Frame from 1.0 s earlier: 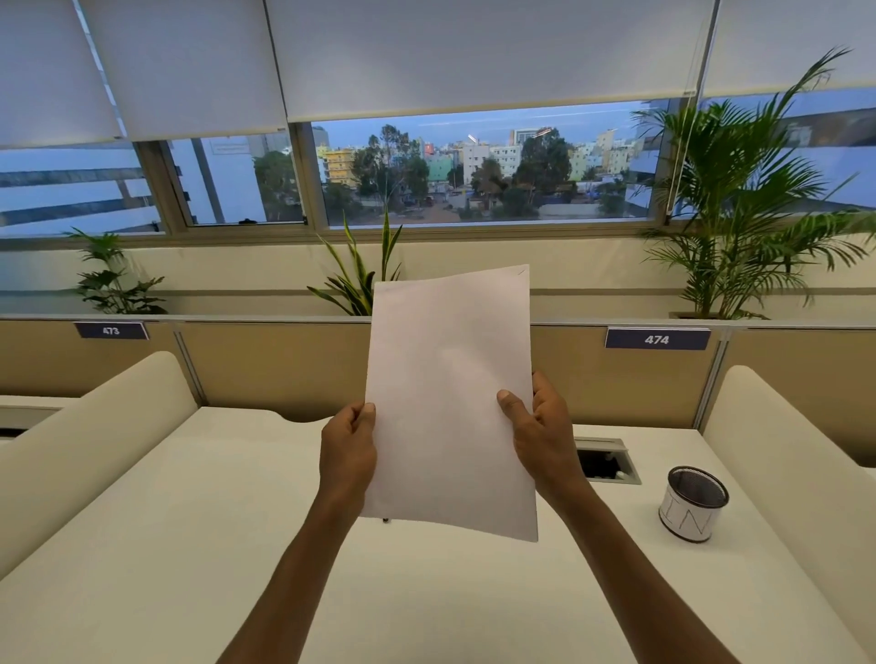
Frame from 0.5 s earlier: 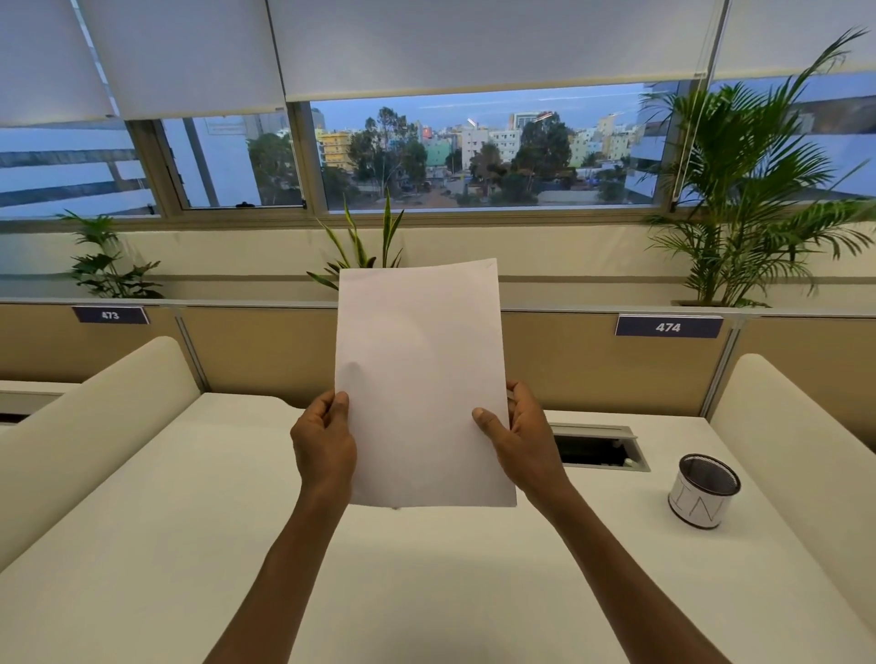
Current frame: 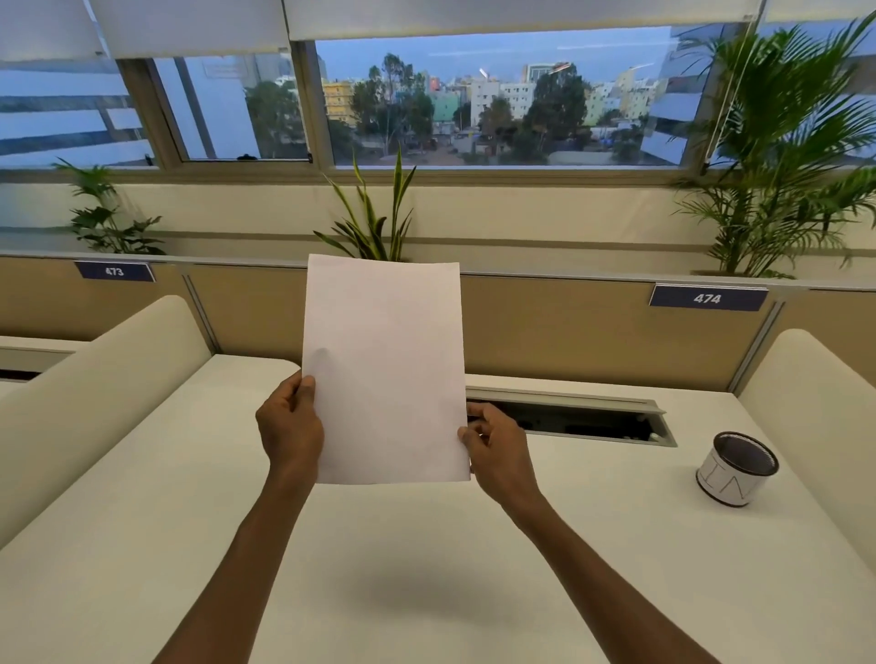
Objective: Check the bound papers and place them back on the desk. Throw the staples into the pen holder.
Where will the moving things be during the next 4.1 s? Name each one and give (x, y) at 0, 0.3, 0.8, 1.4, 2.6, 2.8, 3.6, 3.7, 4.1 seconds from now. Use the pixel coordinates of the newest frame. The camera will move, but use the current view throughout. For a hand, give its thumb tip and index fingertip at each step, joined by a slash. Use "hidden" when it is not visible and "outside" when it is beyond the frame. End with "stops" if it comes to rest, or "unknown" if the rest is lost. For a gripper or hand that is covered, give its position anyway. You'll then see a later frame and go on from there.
bound white papers: (387, 370) (364, 388) (343, 420) (353, 424) (362, 400) stops
left hand: (305, 378)/(306, 371) (292, 399)/(287, 388) (282, 452)/(280, 435) (301, 449)/(295, 440) (310, 419)/(306, 408) (310, 420)/(306, 409) (358, 451)/(345, 432) (376, 465)/(363, 444) (436, 542)/(428, 515)
right hand: (465, 428)/(458, 414) (439, 434)/(435, 419) (399, 458)/(396, 450) (380, 463)/(385, 452) (385, 457)/(384, 452) (385, 457)/(383, 454) (431, 484)/(429, 464) (458, 488)/(451, 474) (553, 532)/(544, 508)

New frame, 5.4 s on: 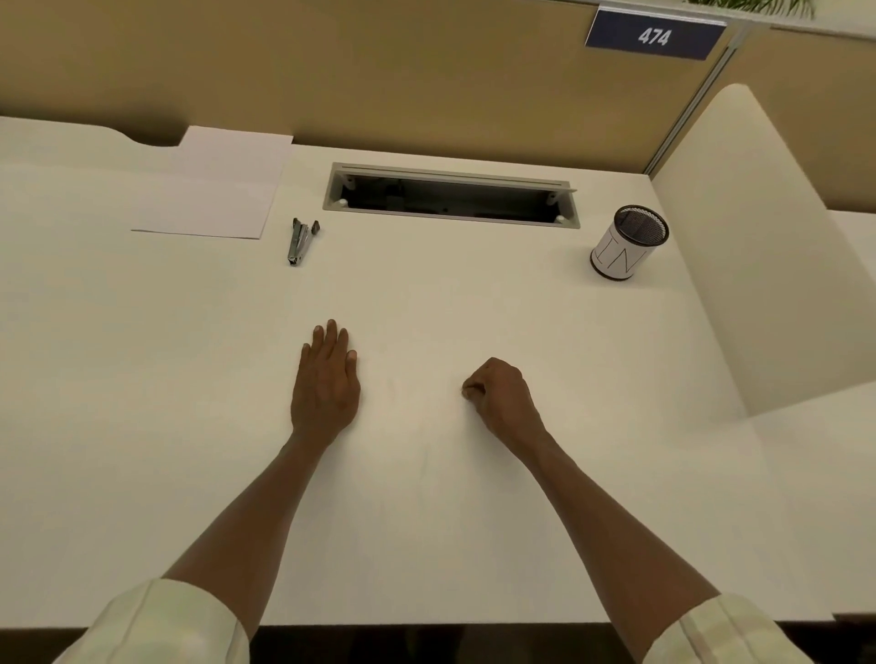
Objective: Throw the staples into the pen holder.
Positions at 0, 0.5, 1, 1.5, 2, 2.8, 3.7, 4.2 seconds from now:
small metal staples: hidden hidden hidden hidden hidden (560, 308) (650, 220) (644, 216)
left hand: (347, 356)/(339, 334) (347, 356)/(341, 335) (347, 355)/(341, 335) (347, 355)/(340, 334) (352, 357)/(342, 338) (475, 313)/(450, 281) (483, 306)/(450, 268) (483, 305)/(450, 270)
right hand: (478, 391)/(470, 401) (496, 393)/(479, 394) (464, 397)/(465, 384) (473, 387)/(472, 396) (475, 383)/(474, 392) (555, 320)/(557, 311) (653, 218)/(649, 219) (651, 215)/(643, 219)

